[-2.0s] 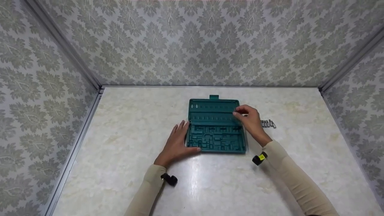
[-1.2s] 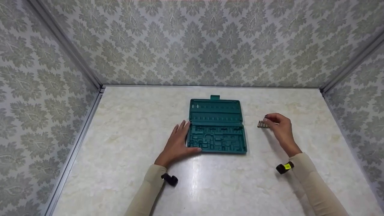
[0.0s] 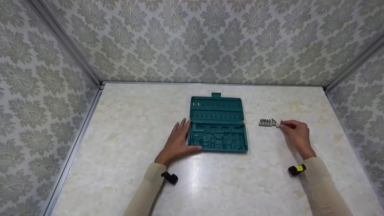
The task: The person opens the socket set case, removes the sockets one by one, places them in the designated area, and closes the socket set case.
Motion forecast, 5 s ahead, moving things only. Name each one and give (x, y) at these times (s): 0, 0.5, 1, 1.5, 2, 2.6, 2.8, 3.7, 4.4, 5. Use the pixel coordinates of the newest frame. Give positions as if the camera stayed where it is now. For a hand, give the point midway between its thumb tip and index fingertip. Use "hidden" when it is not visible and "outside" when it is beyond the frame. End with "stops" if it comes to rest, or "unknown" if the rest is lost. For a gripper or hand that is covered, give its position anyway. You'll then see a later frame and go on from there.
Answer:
right hand: (276, 122) (275, 122) (276, 120) (269, 113) (250, 112) (238, 110) (233, 110) (210, 106) (195, 103) (195, 103)

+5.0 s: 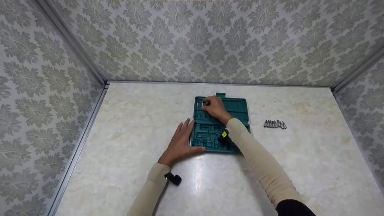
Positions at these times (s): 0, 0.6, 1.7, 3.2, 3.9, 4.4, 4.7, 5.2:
small metal bit socket: (203, 104) (203, 103) (234, 110) (284, 122) (289, 126) stops
right hand: (199, 103) (199, 101) (230, 108) (279, 120) (285, 124) stops

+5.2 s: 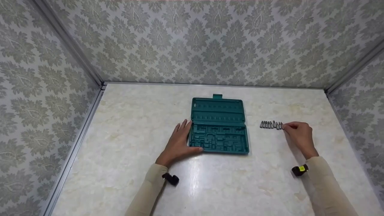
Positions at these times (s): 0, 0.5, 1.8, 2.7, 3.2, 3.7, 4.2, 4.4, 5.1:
right hand: (279, 124) (280, 122) (240, 112) (215, 107) (203, 106) (195, 105) (192, 103) stops

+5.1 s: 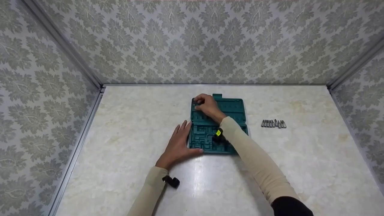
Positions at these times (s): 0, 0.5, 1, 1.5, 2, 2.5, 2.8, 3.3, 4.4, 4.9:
small metal bit socket: (195, 103) (197, 99) (210, 100) (227, 104) (241, 107) (258, 112) (268, 115) (285, 121) (288, 124) (287, 124)
right hand: (191, 103) (193, 99) (205, 100) (223, 103) (237, 106) (253, 111) (263, 113) (280, 119) (283, 123) (282, 123)

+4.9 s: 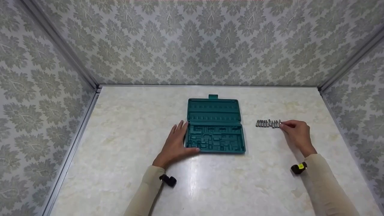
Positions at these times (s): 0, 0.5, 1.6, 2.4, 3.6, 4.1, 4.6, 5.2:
right hand: (276, 123) (276, 121) (241, 108) (234, 104) (234, 99) (237, 96) (239, 95) (241, 98)

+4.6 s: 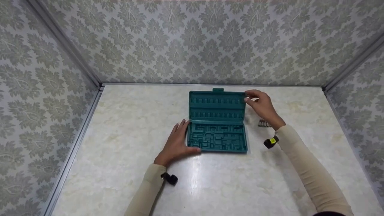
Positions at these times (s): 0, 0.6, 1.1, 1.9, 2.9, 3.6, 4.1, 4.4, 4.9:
green plastic socket set case: (217, 121) (217, 122) (218, 125) (218, 133) stops
right hand: (241, 94) (244, 97) (246, 104) (246, 124) (245, 132) (245, 133) (243, 136) (242, 136) (241, 139)

